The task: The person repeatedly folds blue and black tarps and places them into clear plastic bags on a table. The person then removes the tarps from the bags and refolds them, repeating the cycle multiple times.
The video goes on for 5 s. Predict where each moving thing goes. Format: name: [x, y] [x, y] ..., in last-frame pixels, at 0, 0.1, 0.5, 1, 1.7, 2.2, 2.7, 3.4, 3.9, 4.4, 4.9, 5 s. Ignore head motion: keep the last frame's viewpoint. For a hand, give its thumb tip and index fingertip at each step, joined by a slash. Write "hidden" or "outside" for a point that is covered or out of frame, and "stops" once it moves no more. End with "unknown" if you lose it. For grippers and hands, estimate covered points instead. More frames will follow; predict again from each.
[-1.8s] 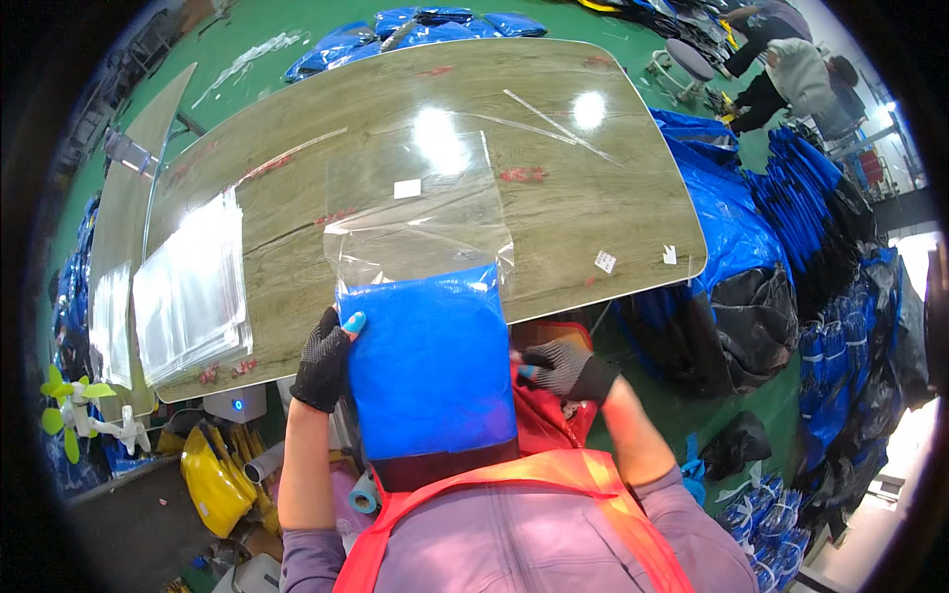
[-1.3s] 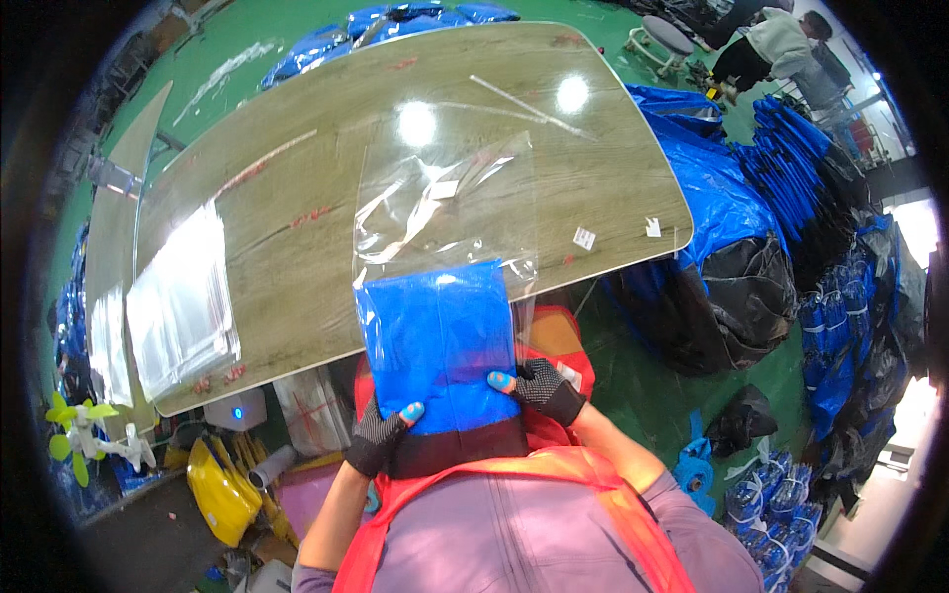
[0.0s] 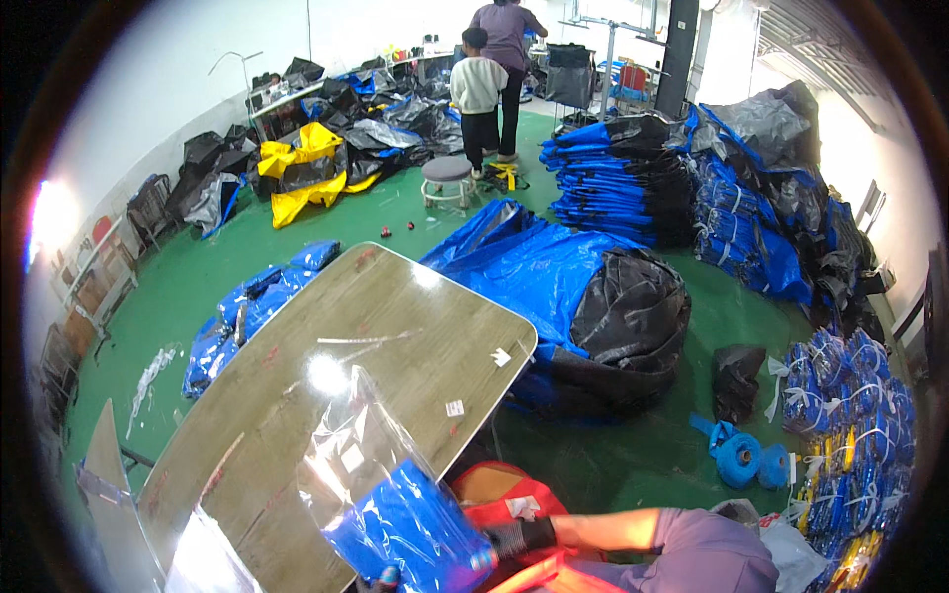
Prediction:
blue and black tarp (first): [411, 534] [428, 528] [422, 547] [425, 550] [428, 541] [390, 524] [426, 532] [383, 486] [423, 549] [411, 533] stops
clear plastic bag (first): [383, 482] [401, 491] [392, 509] [403, 530] [463, 559] [389, 520] [417, 530] [347, 454] [405, 529] [389, 512] stops
left hand: [399, 545]/[378, 528] [401, 546]/[380, 528] outside/[394, 561] [399, 578]/[387, 563] [374, 562]/[357, 537] [314, 527]/[282, 492] [324, 532]/[306, 510] [283, 449]/[281, 435] [346, 527]/[338, 513] [295, 496]/[305, 481] [282, 491]/[296, 481] [295, 496]/[299, 482]
right hand: [467, 533]/[435, 515] [458, 516]/[444, 491] [478, 555]/[440, 522] [455, 524]/[443, 510] [408, 449]/[395, 462] [389, 465]/[376, 436] [390, 477]/[385, 467] [277, 353]/[264, 360] [393, 449]/[391, 459] [364, 410]/[354, 410] [302, 481]/[293, 476] [306, 485]/[300, 473]

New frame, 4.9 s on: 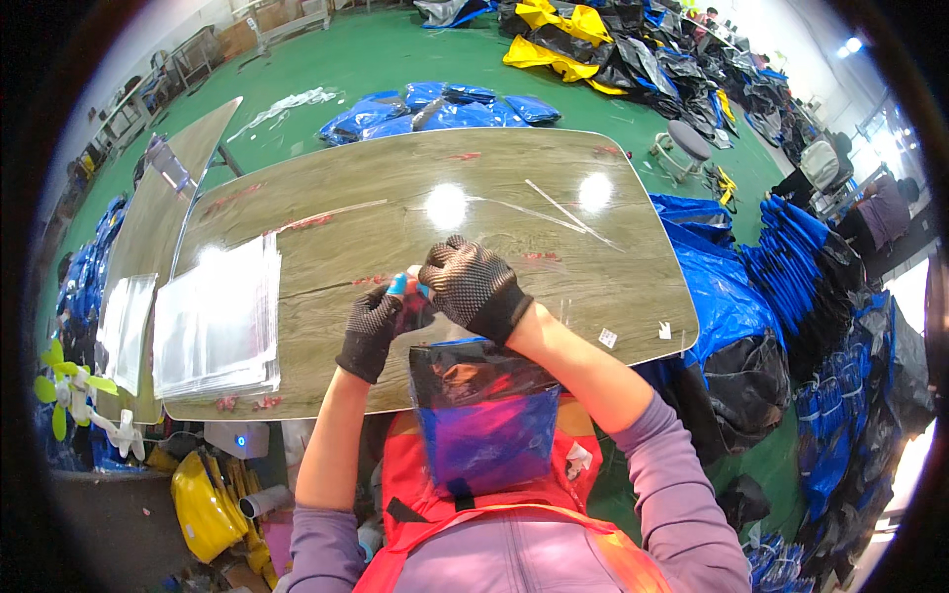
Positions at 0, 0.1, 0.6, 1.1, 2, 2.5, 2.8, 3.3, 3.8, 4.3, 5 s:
blue and black tarp (first): [485, 415] [486, 414] [479, 414] [486, 415] [508, 116] hidden hidden hidden hidden hidden hidden
clear plastic bag (first): [482, 385] [482, 384] [475, 384] [487, 412] [508, 116] hidden hidden hidden hidden hidden hidden
blue and black tarp (second): [722, 304] [722, 304] [722, 304] [722, 304] [720, 315] [501, 317] [470, 326] [455, 321] [455, 260] [455, 283] [467, 324]
thin adhesive backing strip: hidden hidden [657, 186] [619, 259] [619, 259] hidden hidden hidden hidden hidden hidden
left hand: [400, 284]/[419, 283] [411, 298]/[423, 286] [379, 282]/[399, 288] [362, 400]/[385, 386] [375, 190]/[401, 188] [318, 195]/[358, 198] [307, 258]/[327, 256] [277, 291]/[255, 289] [554, 412]/[575, 374] [568, 328]/[577, 278] [283, 470]/[282, 475]
right hand: [436, 290]/[431, 278] [429, 295]/[431, 279] [557, 273]/[547, 266] [578, 387]/[556, 375] [733, 282]/[735, 280] [586, 478]/[565, 451] [635, 303]/[644, 315] [671, 310]/[670, 307] [592, 120]/[601, 122] [643, 308]/[654, 309] [586, 295]/[605, 242]

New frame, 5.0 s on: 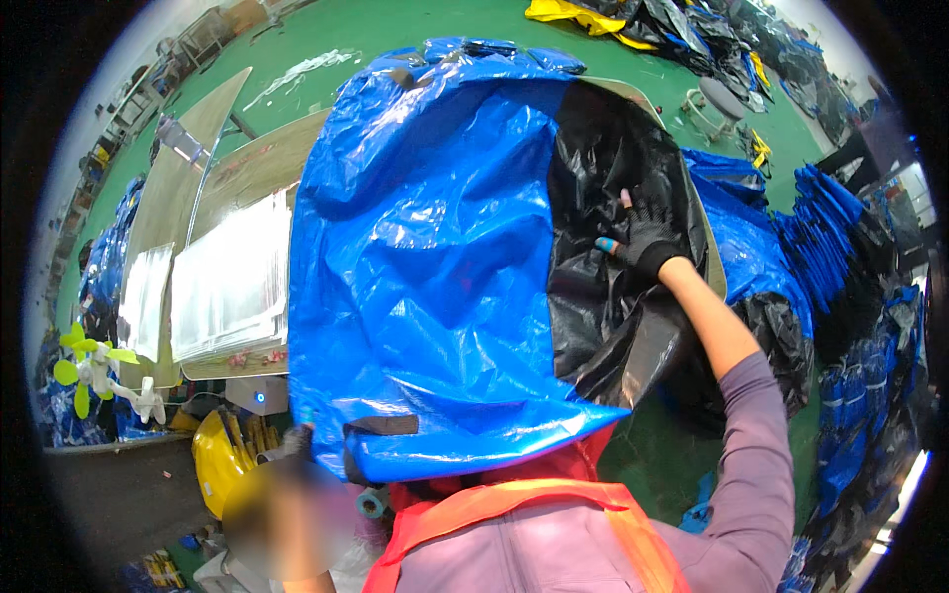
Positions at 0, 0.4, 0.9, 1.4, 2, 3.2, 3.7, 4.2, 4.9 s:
blue and black tarp (second): [482, 274] [480, 270] [497, 258] [511, 206] [479, 213] [498, 287] [549, 280] [553, 229] [483, 245]
left hand: [296, 424]/[296, 429] [355, 371]/[331, 350] [370, 188]/[366, 177] [310, 155]/[304, 146] [520, 223]/[521, 178] [367, 239]/[363, 207] [509, 248]/[520, 212] [615, 250]/[634, 237] [296, 333]/[293, 335]
right hand: [607, 246]/[627, 191] [619, 269]/[625, 225] [573, 191]/[611, 161] [586, 187]/[607, 153] [568, 97]/[573, 84] [562, 279]/[578, 215] [665, 370]/[665, 353] [627, 252]/[627, 244] [614, 264]/[624, 252]

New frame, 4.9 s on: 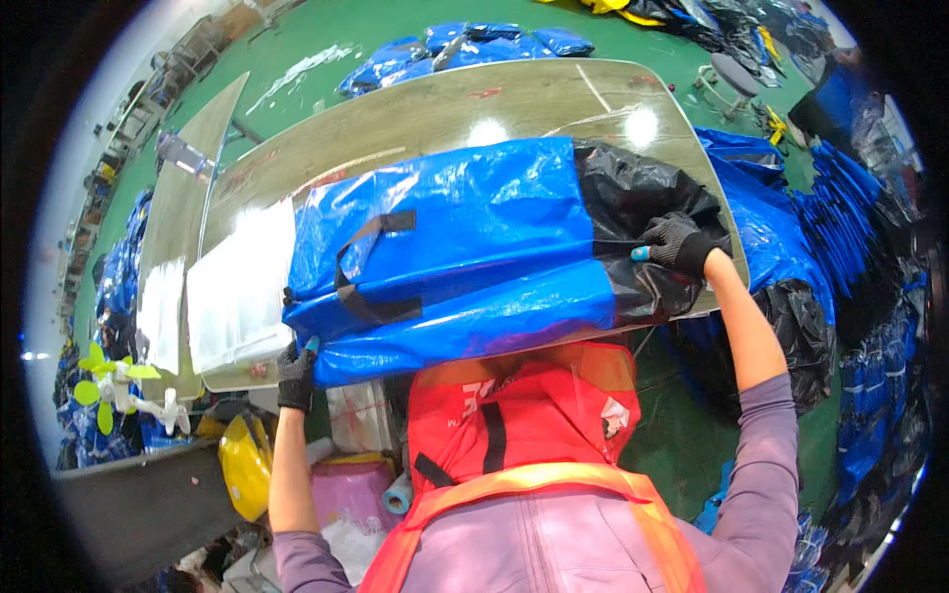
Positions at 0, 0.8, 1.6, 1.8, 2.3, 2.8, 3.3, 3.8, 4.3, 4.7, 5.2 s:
blue and black tarp (second): [497, 252] [521, 254] [509, 304] [495, 298] [488, 288] [500, 284] [509, 277] [532, 272] [552, 294] [494, 307] [473, 314]
left hand: [315, 340]/[312, 342] [561, 261]/[588, 236] [310, 384]/[301, 342] [277, 368]/[265, 347] [307, 326]/[299, 326] [396, 269]/[366, 232] [367, 265]/[353, 227] [581, 293]/[573, 229] [640, 323]/[637, 259] [521, 258]/[502, 212] [461, 303]/[445, 260]
right hand: [634, 257]/[643, 243] [619, 304]/[632, 252] [601, 239]/[620, 226] [598, 239]/[630, 235] [588, 228]/[622, 235] [587, 228]/[622, 241] [568, 274]/[557, 220] [656, 241]/[660, 214] [681, 307]/[695, 275] [542, 356]/[541, 283] [507, 324]/[518, 262]

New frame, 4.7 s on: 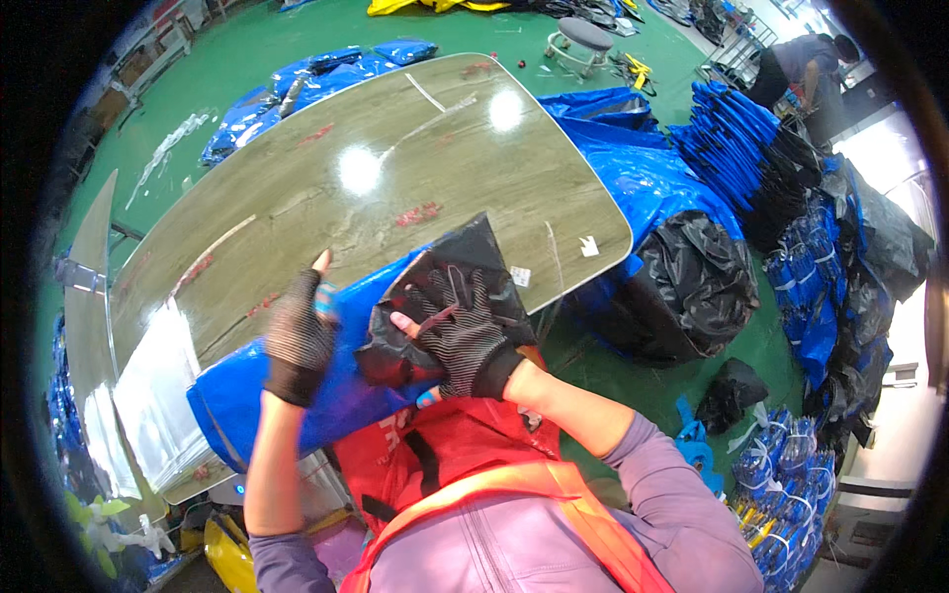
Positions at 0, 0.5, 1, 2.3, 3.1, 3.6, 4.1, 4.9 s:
blue and black tarp (second): [371, 348] [359, 358] [361, 365] [437, 331] [428, 307] [420, 312] [381, 415] [377, 438]
clear plastic bag (second): hidden hidden hidden [176, 404] [151, 418] [210, 383] [195, 398] [245, 351]
left hand: [373, 297]/[346, 255] [346, 351]/[319, 314] [268, 475]/[270, 450] [437, 275]/[453, 242] [185, 375]/[181, 371] [276, 346]/[271, 343] [300, 375]/[295, 374] [325, 419]/[309, 398]
right hand: [433, 379]/[406, 311] [392, 358]/[384, 295] [342, 393]/[320, 348] [501, 349]/[491, 317] [481, 294]/[472, 282] [486, 292]/[468, 279] [431, 405]/[417, 366] [390, 341]/[398, 350]

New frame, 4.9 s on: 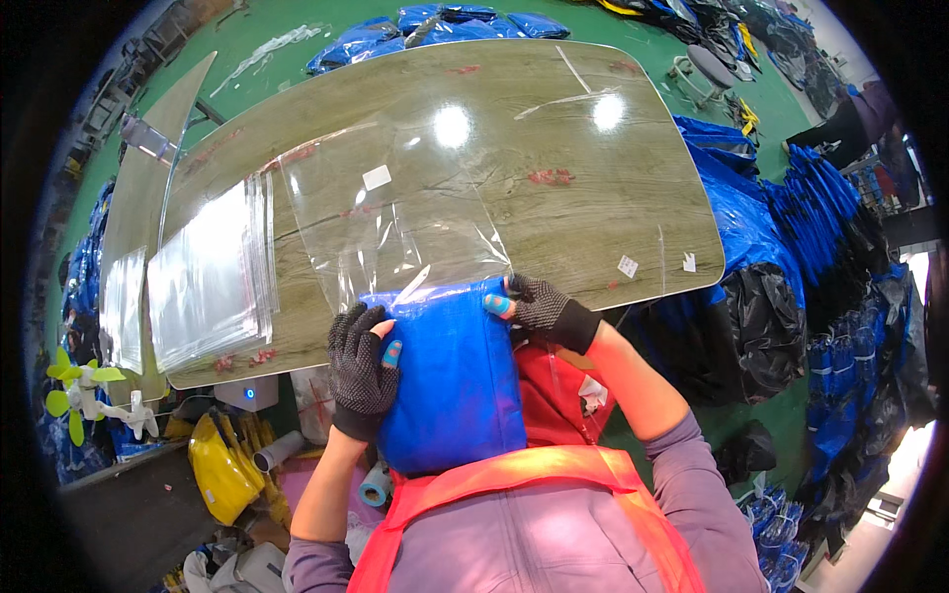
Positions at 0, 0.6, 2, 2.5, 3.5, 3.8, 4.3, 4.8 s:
blue and black tarp (second): [445, 378] [457, 380] [493, 374] [483, 381] [485, 364] [478, 364] [467, 371] [467, 332]
clear plastic bag (second): [397, 222] [408, 227] [495, 267] [500, 319] [551, 321] [541, 348] [522, 386] [531, 351]
left hand: [394, 343]/[386, 317] [377, 330]/[351, 313] [414, 376]/[411, 360] [437, 396]/[412, 351] [435, 360]/[428, 332] [440, 366]/[433, 340] [434, 378]/[431, 344] [420, 375]/[428, 346]
right hand: [493, 284]/[493, 298] [488, 281]/[492, 274] [538, 385]/[535, 365] [537, 379]/[528, 345] [526, 414]/[508, 367] [537, 410]/[507, 370] [512, 414]/[499, 352] [540, 380]/[523, 326]

